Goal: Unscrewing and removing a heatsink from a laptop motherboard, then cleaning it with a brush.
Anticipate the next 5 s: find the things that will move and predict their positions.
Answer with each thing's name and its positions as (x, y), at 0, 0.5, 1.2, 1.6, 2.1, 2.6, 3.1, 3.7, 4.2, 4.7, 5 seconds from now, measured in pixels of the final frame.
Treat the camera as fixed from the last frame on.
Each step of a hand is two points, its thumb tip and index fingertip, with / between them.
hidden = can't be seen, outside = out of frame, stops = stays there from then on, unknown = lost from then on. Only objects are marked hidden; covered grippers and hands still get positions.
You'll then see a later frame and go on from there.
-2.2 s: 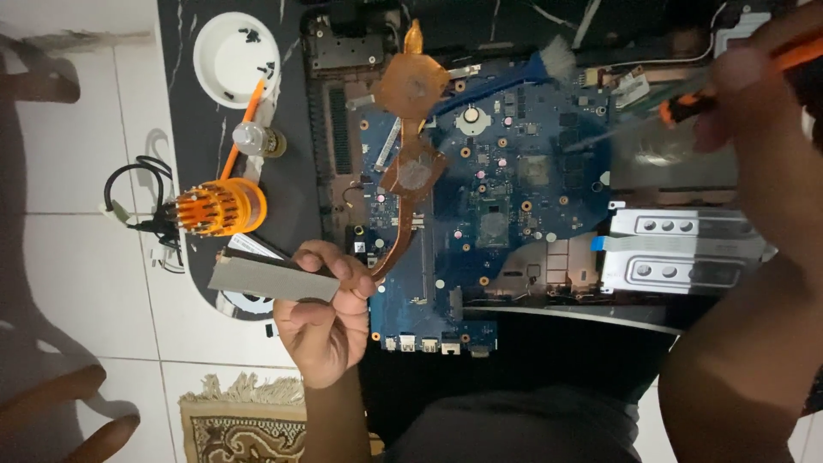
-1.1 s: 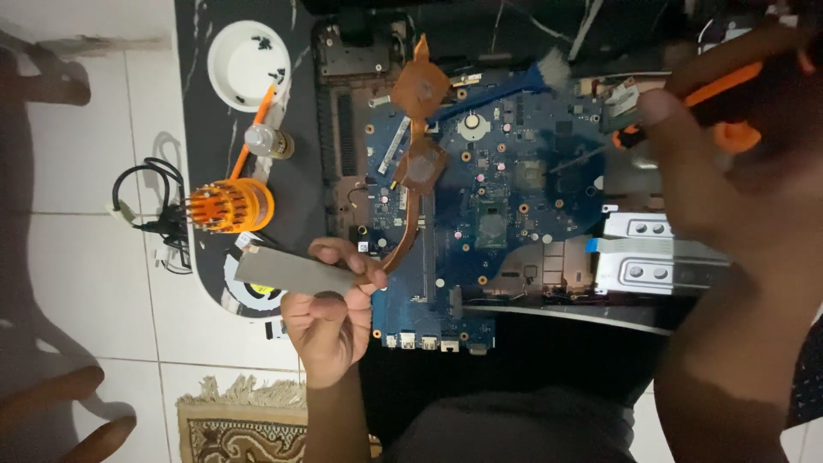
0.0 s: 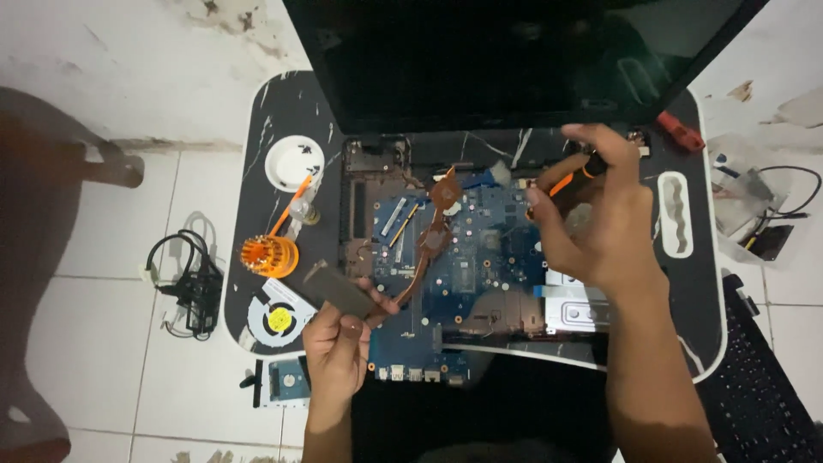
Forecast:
copper heatsink with heat pipe: (422, 266) (423, 263) (427, 272) (430, 284) (428, 270) (427, 265) (422, 263) (416, 265) (418, 265) (407, 263) (414, 262)
orange and black screwdriver: (558, 192) (570, 203) (605, 252) (612, 273) (597, 242) (586, 220) (567, 212) (549, 193) (633, 155) (641, 168) (632, 173)
left hand: (349, 316)/(369, 286) (356, 312)/(373, 281) (365, 322)/(373, 295) (360, 328)/(378, 306) (371, 325)/(378, 290) (368, 323)/(378, 300) (373, 321)/(376, 305) (378, 322)/(378, 295) (386, 330)/(381, 299) (416, 337)/(433, 309) (441, 336)/(461, 310)
right hand: (536, 189)/(577, 129) (545, 180)/(586, 123) (545, 195)/(584, 136) (545, 201)/(586, 146) (536, 209)/(568, 154) (542, 197)/(580, 146) (549, 181)/(591, 134) (553, 167)/(597, 125) (706, 128)/(689, 119) (689, 158)/(723, 136) (663, 169)/(675, 150)

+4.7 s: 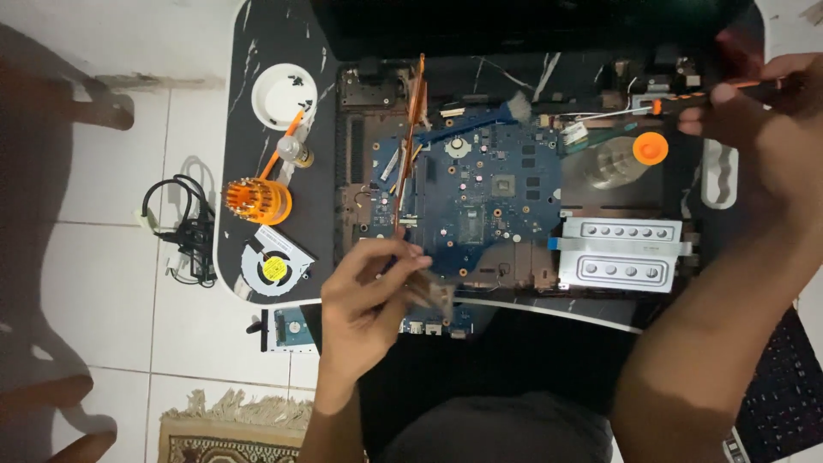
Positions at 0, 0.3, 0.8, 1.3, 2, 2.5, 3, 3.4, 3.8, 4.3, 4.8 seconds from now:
copper heatsink with heat pipe: (401, 212) (409, 211) (401, 208) (403, 210) (385, 215) (368, 218) (363, 232) (371, 265) (387, 278) (398, 285) (402, 277)
orange and black screwdriver: (673, 104) (659, 108) (641, 122) (628, 113) (623, 121) stops
blue brush with white bristles: (478, 120) (478, 120) (478, 120) (478, 120) (478, 120) (460, 127) (608, 104) (633, 363) (590, 362) (617, 382) (574, 388)
left hand: (411, 292)/(429, 262) (437, 292)/(460, 263) (442, 286)/(460, 257) (434, 286)/(464, 258) (438, 295)/(441, 257) (454, 301)/(444, 262) (469, 292)/(454, 243) (482, 306)/(465, 266) (497, 324)/(482, 284) (511, 327)/(494, 285) (498, 331)/(501, 282)
right hand: (723, 98)/(768, 70) (691, 112)/(708, 90) (682, 144)/(677, 113) (668, 130)/(664, 95) (535, 137)/(517, 104) (485, 126)/(468, 115) (562, 118)/(583, 97) (570, 370)/(598, 349) (541, 349)/(551, 335) (562, 359)/(580, 348) (528, 367)/(536, 357)

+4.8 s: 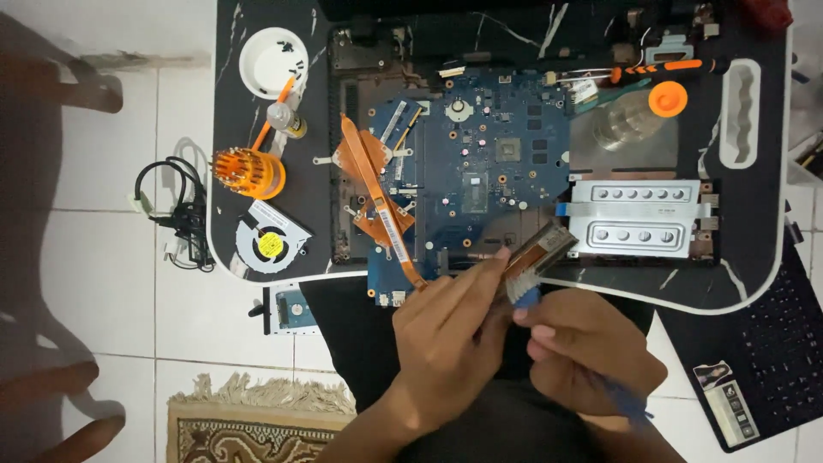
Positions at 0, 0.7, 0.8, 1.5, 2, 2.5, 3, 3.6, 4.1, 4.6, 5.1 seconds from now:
copper heatsink with heat pipe: (400, 250) (401, 259) (408, 260) (417, 262) (405, 270) stops
blue brush with white bristles: (581, 360) (704, 328) (704, 314) (667, 333) (649, 320) (662, 333) (679, 292) (645, 306) (614, 318) (599, 321) (649, 332)
left hand: (501, 303)/(503, 250) (497, 307)/(500, 256) (503, 313)/(507, 259) (528, 329)/(517, 269) (495, 322)/(506, 271) (497, 319)/(501, 266) (490, 316)/(501, 271) (500, 308)/(504, 269) (499, 307)/(501, 267) (492, 308)/(499, 266) (497, 310)/(502, 260)
right hand: (533, 339)/(541, 328) (700, 300)/(711, 296) (681, 279)/(697, 285) (581, 273)/(609, 273) (580, 275)/(592, 275) (606, 266)/(615, 274) (593, 275)/(604, 253) (574, 276)/(577, 246) (566, 278)/(563, 250) (557, 278)/(550, 251) (566, 296)/(581, 289)

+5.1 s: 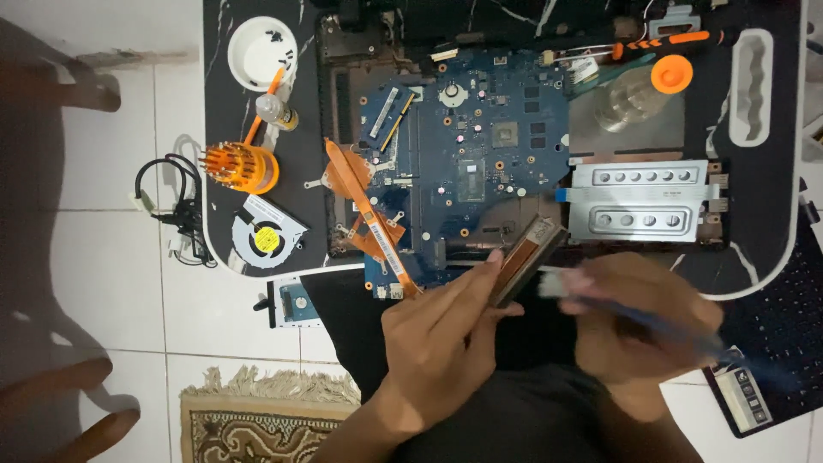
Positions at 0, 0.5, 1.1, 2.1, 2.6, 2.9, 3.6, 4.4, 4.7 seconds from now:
copper heatsink with heat pipe: (395, 261) (387, 261) (407, 269) (412, 290) (403, 286) (412, 288) (409, 288) (410, 287) (404, 285)
blue brush with white bristles: (656, 324) (631, 354) (603, 380) (622, 377) (686, 387) (621, 393) (596, 393) (593, 383) (593, 373)
left hand: (494, 303)/(496, 251) (489, 301)/(486, 248) (495, 338)/(513, 278) (511, 346)/(525, 295) (505, 350)/(510, 284) (508, 348)/(524, 290) (501, 353)/(516, 308) (500, 351)/(519, 290) (496, 340)/(514, 274)
right hand: (568, 286)/(582, 279) (555, 289)/(560, 298) (541, 337)/(557, 308) (581, 301)/(582, 306) (593, 335)/(610, 332) (549, 334)/(567, 329) (535, 348)/(542, 332) (529, 336)/(539, 326) (535, 327)/(537, 325)

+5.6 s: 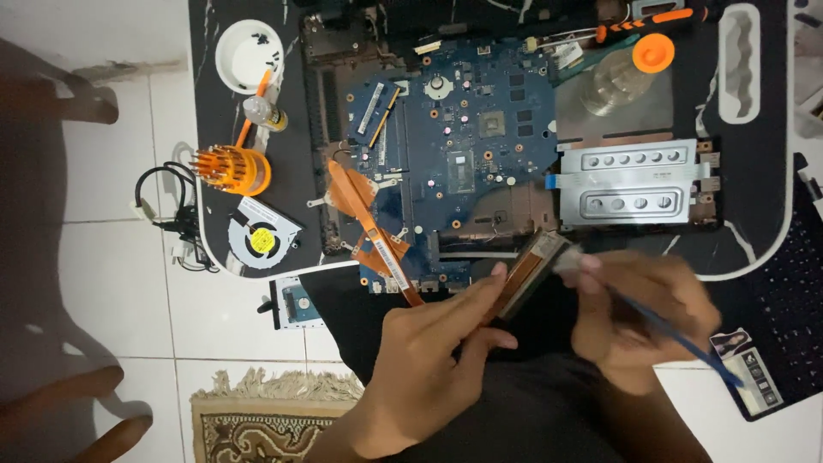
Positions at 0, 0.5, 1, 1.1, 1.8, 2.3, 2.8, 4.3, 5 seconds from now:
copper heatsink with heat pipe: (401, 282) (405, 285) (392, 272) (366, 254) (340, 245) (341, 242) (340, 244) (369, 242) (366, 247)
blue brush with white bristles: (649, 315) (642, 302) (660, 283) (691, 271) (529, 213) (521, 210) (528, 216) (567, 295) (543, 326)
left hand: (493, 336)/(503, 276) (497, 333)/(509, 272) (476, 305)/(484, 245) (455, 290)/(455, 230) (414, 292)/(427, 237) (413, 294)/(428, 238) (414, 295)/(427, 237) (428, 307)/(450, 253) (427, 307)/(449, 254)
right hand: (586, 275)/(600, 273) (577, 271)/(587, 264) (606, 250)/(613, 254) (638, 242)/(634, 247) (536, 217)/(527, 187) (546, 215)/(526, 193) (546, 223)/(525, 186) (533, 241)/(517, 239) (528, 264)/(508, 257)

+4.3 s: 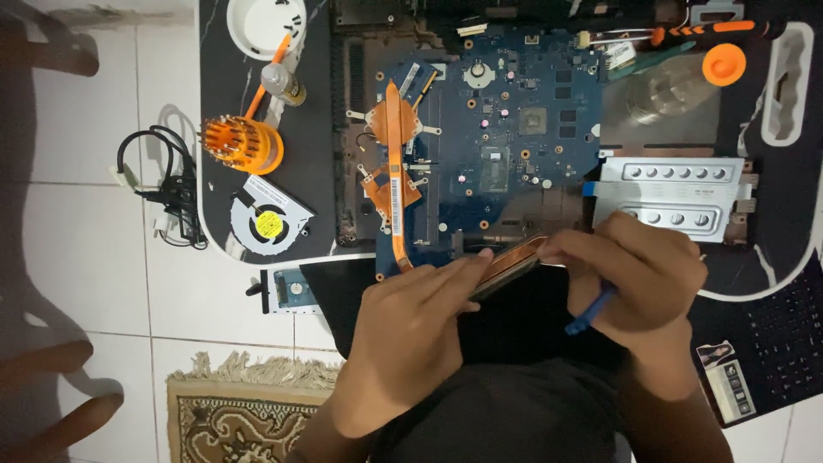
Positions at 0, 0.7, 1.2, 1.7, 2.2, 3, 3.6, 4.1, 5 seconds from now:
copper heatsink with heat pipe: (397, 231) (393, 237) (397, 235) (406, 242) (404, 245) (411, 255) (417, 256) (409, 282) (438, 310)
blue brush with white bristles: (599, 302) (571, 332) (589, 341) (587, 341) (580, 341) (627, 348) (632, 302) (609, 333) (623, 336)
left hand: (454, 304)/(486, 251) (453, 305)/(485, 252) (453, 309)/(489, 254) (461, 313)/(494, 263) (463, 312)/(492, 265) (455, 341)/(500, 286) (460, 338)/(505, 286) (489, 321)/(506, 271) (524, 319)/(526, 275)
right hand: (565, 243)/(552, 240) (558, 266)/(540, 258) (563, 272)/(545, 260) (566, 266)/(552, 256) (550, 279)/(542, 267) (542, 298)/(562, 265) (552, 293)/(542, 277) (545, 276)/(575, 246) (565, 274)/(587, 251)

